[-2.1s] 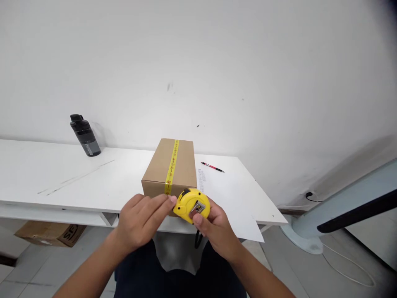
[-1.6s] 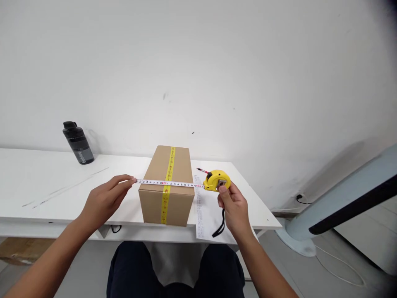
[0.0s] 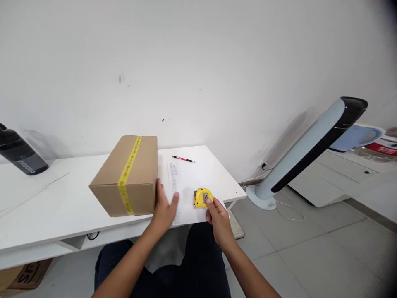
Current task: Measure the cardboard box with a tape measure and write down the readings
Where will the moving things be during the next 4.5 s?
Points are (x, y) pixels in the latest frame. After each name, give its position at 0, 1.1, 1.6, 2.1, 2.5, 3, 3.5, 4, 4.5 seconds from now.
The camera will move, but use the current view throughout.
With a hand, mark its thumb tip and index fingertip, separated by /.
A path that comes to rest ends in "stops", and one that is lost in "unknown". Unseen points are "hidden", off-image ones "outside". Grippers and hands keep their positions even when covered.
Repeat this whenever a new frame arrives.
cardboard box with yellow tape: (127, 175) (94, 163) stops
yellow tape measure: (203, 198) (140, 184) stops
red and black pen: (183, 159) (183, 159) (187, 146) (185, 162) (183, 163) stops
right hand: (208, 197)/(203, 196) (155, 175)/(158, 173) (191, 155)/(189, 155) (180, 162)/(179, 170) (176, 167)/(182, 174) stops

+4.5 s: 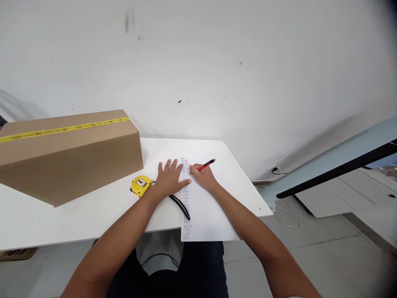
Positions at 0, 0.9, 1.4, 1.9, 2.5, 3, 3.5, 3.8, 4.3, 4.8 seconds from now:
cardboard box with yellow tape: (71, 155) (71, 155) (71, 155) (71, 155) (71, 155) (91, 175) (94, 183) (114, 191) (54, 283) (54, 283)
yellow tape measure: (141, 185) (141, 185) (141, 185) (141, 185) (132, 194) (153, 206) (151, 188) (206, 215) hidden hidden
red and black pen: (203, 166) (204, 166) (231, 169) (224, 169) hidden hidden hidden hidden hidden hidden
right hand: (190, 166)/(194, 174) (192, 165)/(195, 174) (200, 158)/(197, 162) (199, 163)/(201, 157) (128, 199)/(141, 183) (148, 215)/(155, 200) (159, 177)/(143, 176) (211, 193)/(175, 181) outside/(184, 270) outside/(181, 243)

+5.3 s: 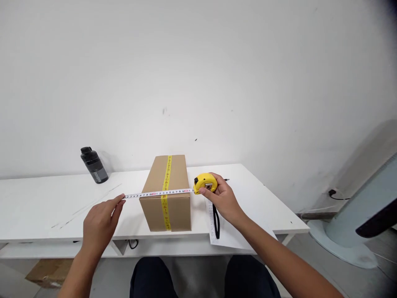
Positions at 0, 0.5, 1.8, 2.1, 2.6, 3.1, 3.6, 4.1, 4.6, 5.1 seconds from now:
yellow tape measure: (205, 183) (201, 183) (197, 197) (213, 223) (234, 207) (209, 217) (193, 221) (214, 173) (221, 169) (222, 169)
left hand: (122, 203)/(124, 197) (143, 208)/(142, 194) (144, 211)/(146, 209) (188, 228)/(190, 220) (175, 209)/(178, 193) (171, 245)/(177, 224) (153, 244)/(165, 242) (123, 199)/(128, 195) (123, 209)/(137, 195) (131, 210)/(137, 193)
right hand: (199, 187)/(203, 176) (196, 190)/(199, 177) (190, 207)/(194, 188) (205, 233)/(209, 211) (228, 209)/(236, 200) (207, 220)/(208, 207) (192, 234)/(193, 208) (212, 175)/(218, 163) (220, 172)/(225, 161) (221, 173)/(225, 162)

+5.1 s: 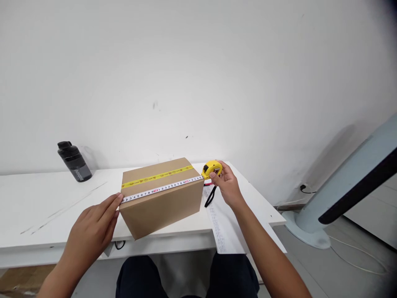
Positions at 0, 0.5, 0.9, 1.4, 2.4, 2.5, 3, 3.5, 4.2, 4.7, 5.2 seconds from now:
cardboard box with yellow tape: (161, 196) (161, 196) (161, 196) (169, 193) (160, 209) (159, 211) (155, 180) stops
yellow tape measure: (212, 169) (216, 176) (211, 228) (192, 227) (196, 220) (195, 221) (206, 221) (199, 238) (210, 208) (211, 207) (201, 187)
left hand: (116, 213)/(123, 194) (123, 219)/(126, 213) (187, 254)/(184, 238) (135, 233)/(135, 218) (154, 238)/(163, 230) (162, 250)/(170, 245) (183, 277)/(191, 269) (163, 259)/(171, 257) (123, 227)/(131, 212) (124, 233)/(133, 215) (134, 206)/(134, 203)
right hand: (211, 172)/(215, 162) (215, 179)/(219, 168) (206, 231)/(213, 216) (189, 222)/(190, 202) (197, 227)/(183, 191) (195, 225)/(182, 192) (201, 224)/(199, 200) (193, 252)/(200, 218) (206, 216)/(214, 197) (207, 214)/(213, 196) (197, 192)/(203, 178)

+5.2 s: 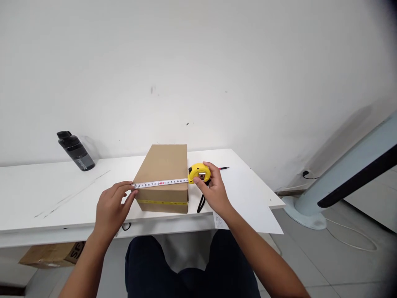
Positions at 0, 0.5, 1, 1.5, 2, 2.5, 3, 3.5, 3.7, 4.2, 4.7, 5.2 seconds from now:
yellow tape measure: (199, 173) (203, 215) (210, 230) (231, 198) (217, 201) stops
red and black pen: (223, 168) (223, 168) (223, 168) (223, 168) (200, 164) (203, 173) (204, 172) (206, 173) (206, 173) (208, 173) stops
left hand: (134, 192)/(134, 189) (173, 231)/(171, 219) (208, 239)/(210, 222) (229, 206)/(229, 196) (211, 206)/(211, 198) stops
right hand: (195, 178)/(201, 164) (198, 224)/(205, 203) (208, 238)/(211, 216) (238, 171)/(234, 165) (208, 167)/(207, 168) (197, 174)/(195, 178) (196, 176)/(203, 183) (197, 175)/(202, 183) (196, 176)/(203, 184) (198, 175)/(204, 182) stops

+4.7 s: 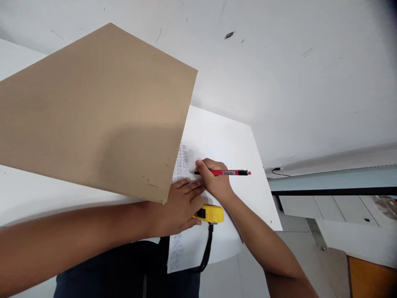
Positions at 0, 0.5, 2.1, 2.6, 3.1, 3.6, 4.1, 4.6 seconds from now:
cardboard box with yellow tape: (101, 118) (101, 118) (101, 118) (101, 118) (101, 118) (109, 143) (104, 199) (123, 210)
yellow tape measure: (210, 214) (209, 213) hidden outside outside outside outside outside
red and black pen: (221, 172) (222, 173) (202, 177) (281, 250) stops
right hand: (196, 161)/(199, 177) (197, 160)/(202, 177) (205, 185)/(201, 160) outside unknown

